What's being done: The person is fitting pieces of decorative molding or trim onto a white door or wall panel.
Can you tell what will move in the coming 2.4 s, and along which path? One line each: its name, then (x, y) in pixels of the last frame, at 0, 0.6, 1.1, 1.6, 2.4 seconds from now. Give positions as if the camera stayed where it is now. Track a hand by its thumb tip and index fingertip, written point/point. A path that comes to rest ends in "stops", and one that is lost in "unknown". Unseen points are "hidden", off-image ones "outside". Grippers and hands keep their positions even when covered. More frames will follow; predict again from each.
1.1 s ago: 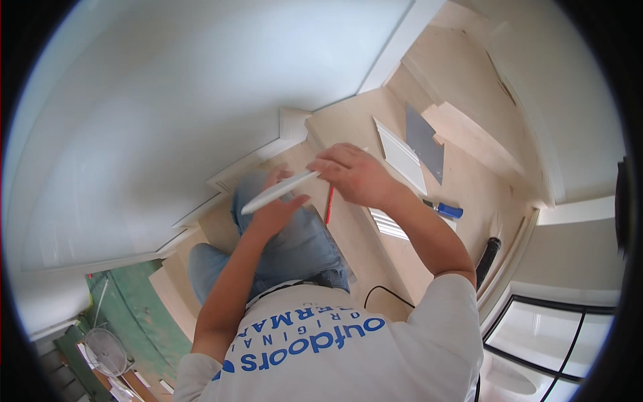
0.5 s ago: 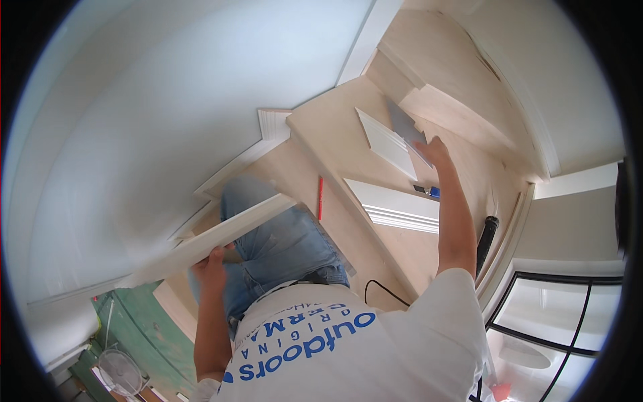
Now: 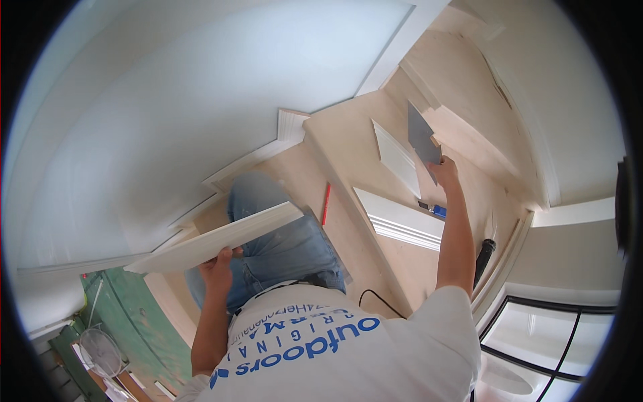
long white fluted molding piece: (216, 240) (201, 258) (197, 246) (124, 347) outside
short white molding piece with gray back: (423, 139) (363, 107) (354, 114) (354, 114) hidden
short white angled molding piece: (397, 159) (397, 159) (403, 158) (405, 188) hidden
left hand: (226, 247)/(226, 239) (211, 262)/(207, 252) (204, 254)/(202, 244) (137, 337)/(135, 333) outside
right hand: (424, 164)/(432, 164) (341, 120)/(358, 109) (396, 159)/(404, 140) (302, 179)/(289, 175) (158, 275)/(158, 274)

